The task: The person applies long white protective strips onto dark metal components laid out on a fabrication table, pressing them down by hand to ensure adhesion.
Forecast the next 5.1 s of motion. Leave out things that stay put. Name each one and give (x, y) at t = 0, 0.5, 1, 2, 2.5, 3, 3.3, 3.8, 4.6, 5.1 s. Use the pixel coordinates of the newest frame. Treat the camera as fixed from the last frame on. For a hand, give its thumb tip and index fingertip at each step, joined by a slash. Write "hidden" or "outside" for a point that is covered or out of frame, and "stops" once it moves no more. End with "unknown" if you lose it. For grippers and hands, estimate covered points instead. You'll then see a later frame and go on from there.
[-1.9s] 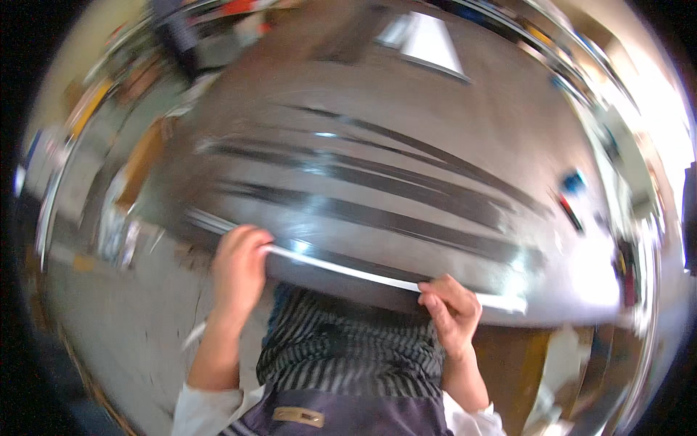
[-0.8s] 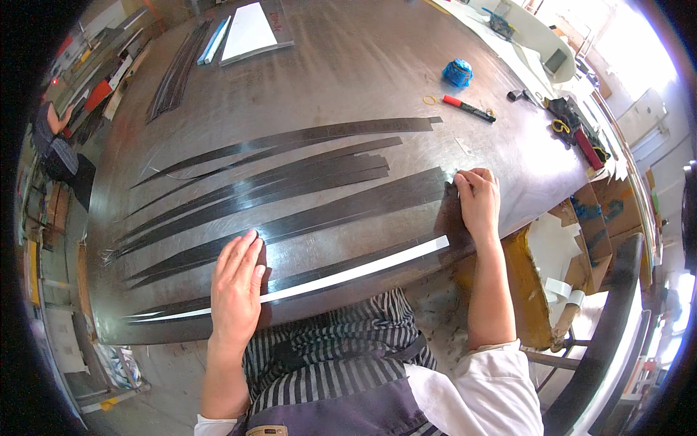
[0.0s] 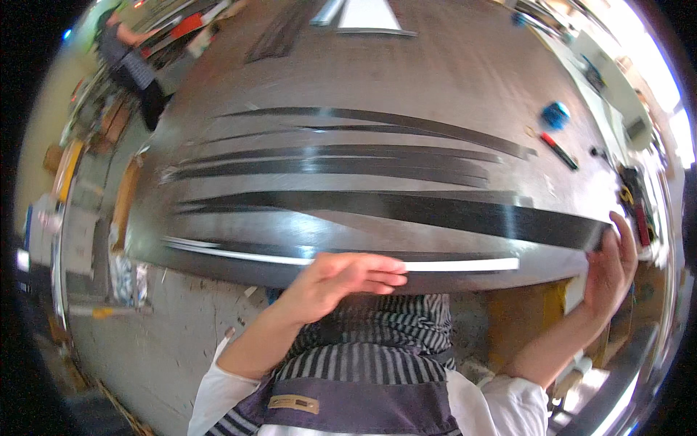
wide black tapered strip: (397, 208) (367, 196) (342, 262) (338, 253) stops
narrow white-backed strip: hidden hidden hidden (347, 154) (368, 270) (346, 267) (345, 270) (347, 276) (305, 273) (306, 271)
left hand: (352, 263)/(391, 257) (205, 195)/(216, 170) (193, 248)/(154, 247) (283, 257)/(278, 248) (342, 292)/(353, 250) (235, 260)/(241, 254) (253, 260)/(250, 259) (252, 262)/(249, 262) (273, 268)/(265, 263) (275, 269)/(266, 265)
right hand: (605, 232)/(608, 208) (573, 238)/(577, 220) (502, 266)/(508, 258) (495, 158)/(502, 156) (541, 303)/(534, 293) (515, 271)/(516, 264) (508, 269)/(513, 264) (505, 269)/(513, 269) (515, 265)/(520, 267) (519, 265)/(529, 262)

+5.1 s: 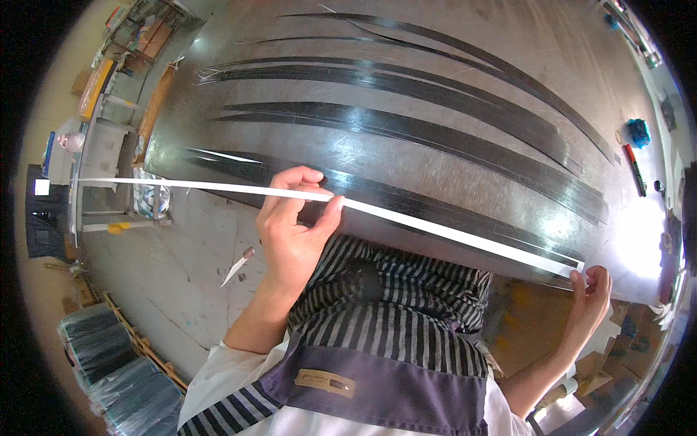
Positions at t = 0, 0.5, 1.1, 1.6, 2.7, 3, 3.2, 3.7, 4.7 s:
narrow white-backed strip: (357, 206) (380, 200) (348, 183) (348, 180) (415, 222) (415, 222) (415, 222) (415, 222) hidden
wide black tapered strip: hidden hidden hidden hidden (478, 150) (478, 150) (487, 154) (528, 166) (382, 205)
left hand: (334, 201)/(325, 195) (343, 200)/(332, 191) (219, 163)/(215, 163) (223, 162)/(201, 150) (290, 186)/(296, 166) (406, 183)/(420, 151) (426, 176)/(436, 143) (436, 176)/(436, 146) (220, 150)/(193, 135)
right hand: (579, 275)/(588, 276) (389, 242)/(383, 210) (401, 238)/(396, 211) (403, 237)/(398, 210) (570, 230)/(576, 213) (601, 215)/(607, 201) (593, 215)/(600, 202) (627, 225)/(629, 217) (565, 277)/(576, 269)

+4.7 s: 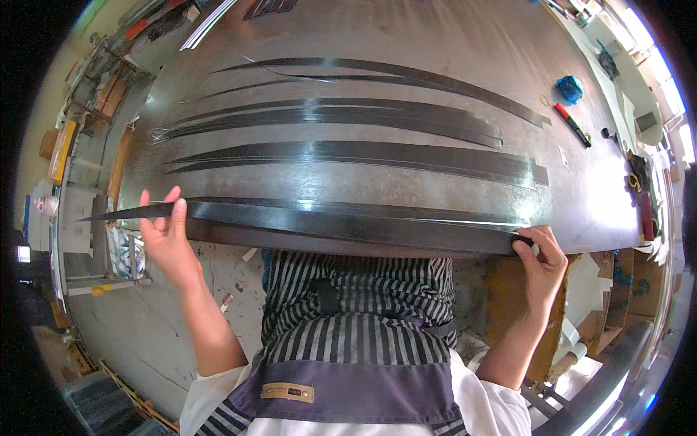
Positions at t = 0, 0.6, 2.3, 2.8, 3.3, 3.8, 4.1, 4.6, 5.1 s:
wide black tapered strip: (316, 223) (303, 212) stops
narrow white-backed strip: hidden hidden (341, 225) (329, 238) (332, 244) (316, 241) (304, 235) (313, 233) (343, 216)
left hand: (175, 200)/(152, 190) (253, 214)/(222, 193) (220, 209)/(233, 203) (240, 219)/(237, 221) (240, 220)/(236, 222) (251, 223)/(245, 221) (264, 226)/(257, 220) (266, 227)/(259, 221) (271, 226)/(259, 220)
right hand: (514, 247)/(523, 235) (524, 207)/(527, 197) (539, 244)/(539, 236) (517, 240)/(523, 234) (518, 242)/(524, 237) (522, 241)/(528, 233) (527, 240)/(532, 235) (530, 239)/(539, 234) (321, 248)/(305, 225)

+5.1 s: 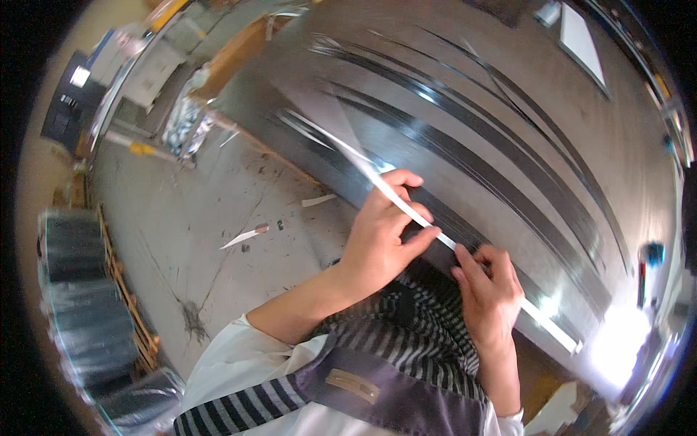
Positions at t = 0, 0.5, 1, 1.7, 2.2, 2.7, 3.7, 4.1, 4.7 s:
narrow white-backed strip: (436, 231) (421, 209) (421, 209) (431, 240) stops
wide black tapered strip: hidden hidden hidden hidden (501, 204) (501, 204) (520, 224) (548, 241) (513, 253)
left hand: (428, 228)/(423, 217) (309, 142)/(302, 138) (312, 144)/(299, 135) (392, 193)/(375, 177) (389, 201)/(387, 192) (416, 200)/(413, 196) (517, 249)/(531, 227) (527, 243)/(538, 219) (431, 143)/(446, 111)
right hand: (456, 274)/(462, 249) (462, 273)/(465, 254) (463, 273)/(467, 255) (461, 272)/(466, 253) (523, 311)/(537, 304) (590, 328)/(600, 320) (614, 316)/(621, 310) (628, 322)/(637, 314) (608, 369)/(618, 361)

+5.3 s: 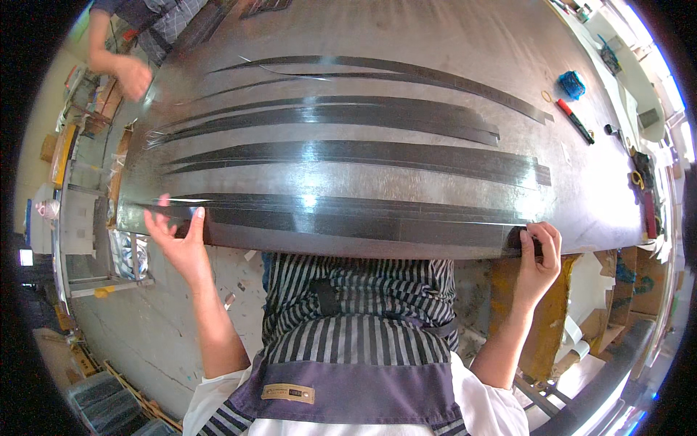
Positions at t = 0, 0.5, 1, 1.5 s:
wide black tapered strip: (332, 226) (354, 220) stops
narrow white-backed strip: hidden (346, 111) (346, 111) (349, 188)
left hand: (193, 207)/(153, 203) (236, 211)/(208, 192) (261, 203)/(257, 186) (353, 254)/(367, 206)
right hand: (528, 235)/(532, 229) (541, 207)/(542, 198) (496, 133)/(507, 125) (554, 312)/(552, 264)

